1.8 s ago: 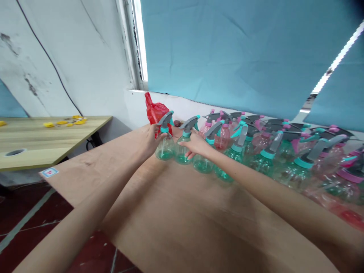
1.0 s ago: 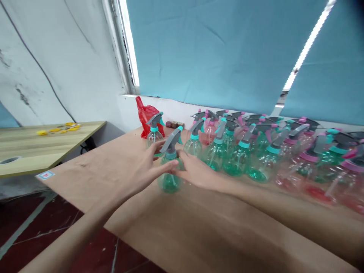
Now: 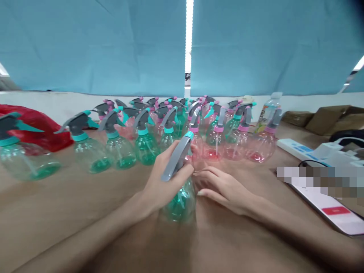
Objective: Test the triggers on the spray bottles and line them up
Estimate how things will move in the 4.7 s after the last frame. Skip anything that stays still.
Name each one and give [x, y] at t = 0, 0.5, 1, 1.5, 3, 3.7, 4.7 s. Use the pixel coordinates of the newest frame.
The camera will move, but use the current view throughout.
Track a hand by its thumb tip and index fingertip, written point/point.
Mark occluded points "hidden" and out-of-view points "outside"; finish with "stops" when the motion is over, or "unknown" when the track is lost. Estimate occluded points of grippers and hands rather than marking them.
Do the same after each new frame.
green spray bottle with grey trigger head: [179, 186] [169, 168] [168, 170] stops
left hand: [188, 166]/[192, 159] [175, 153]/[182, 138] [173, 159]/[183, 143] [172, 160]/[181, 152] [180, 156]/[179, 154] [179, 160]/[184, 142] [176, 160]/[182, 149]
right hand: [198, 192]/[195, 180] [192, 187]/[187, 177] [193, 189]/[187, 178] stops

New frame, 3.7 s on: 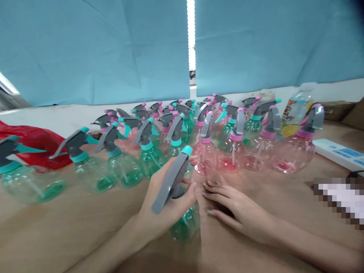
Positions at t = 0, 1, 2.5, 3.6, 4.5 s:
left hand: [192, 184]/[197, 161] [190, 186]/[196, 170] [193, 183]/[196, 171] [194, 182]/[195, 180] unknown

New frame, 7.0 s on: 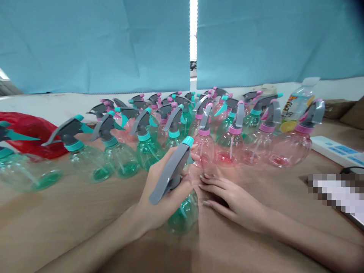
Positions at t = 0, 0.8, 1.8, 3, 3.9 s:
left hand: [189, 178]/[193, 163] [188, 177]/[189, 172] [193, 175]/[197, 153] [187, 177]/[192, 167] [195, 173]/[197, 158]

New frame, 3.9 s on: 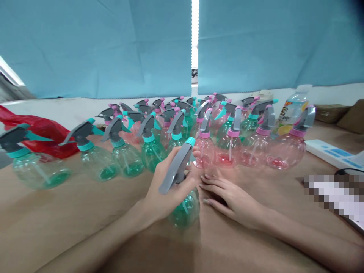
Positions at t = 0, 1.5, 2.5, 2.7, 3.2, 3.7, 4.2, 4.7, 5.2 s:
green spray bottle with grey trigger head: [183, 189] [132, 209] [64, 174] [65, 172] [68, 167] [66, 160] stops
green spray bottle with grey trigger head: [94, 155] [94, 155] [94, 155] [94, 155] [96, 163] [69, 207] [145, 272] [178, 205] [182, 187]
left hand: [195, 171]/[197, 157] [138, 210]/[135, 193] [65, 170]/[58, 166] unknown
right hand: [206, 201]/[199, 187] [192, 197]/[186, 194] [86, 173]/[100, 147] [81, 173]/[102, 150] [86, 173]/[103, 153] [51, 232]/[79, 185] outside/[176, 253] [208, 206]/[203, 196] [204, 203]/[198, 190]

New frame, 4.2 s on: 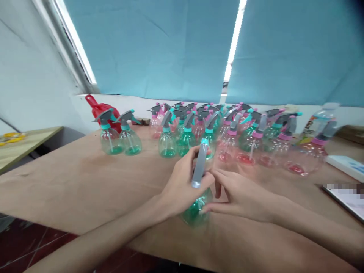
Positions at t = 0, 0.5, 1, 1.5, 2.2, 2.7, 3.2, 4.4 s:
green spray bottle with grey trigger head: [197, 190] [214, 165] [216, 158] stops
left hand: [209, 172]/[210, 152] [223, 152]/[229, 141] [223, 146]/[226, 142] [226, 146]/[229, 136] [226, 147]/[228, 139] [219, 148]/[220, 146] [223, 147]/[222, 144] [222, 149]/[223, 143]
right hand: [200, 211]/[211, 194] [230, 182]/[225, 176] [226, 181]/[220, 173] [227, 180]/[221, 172] [227, 181]/[220, 172] stops

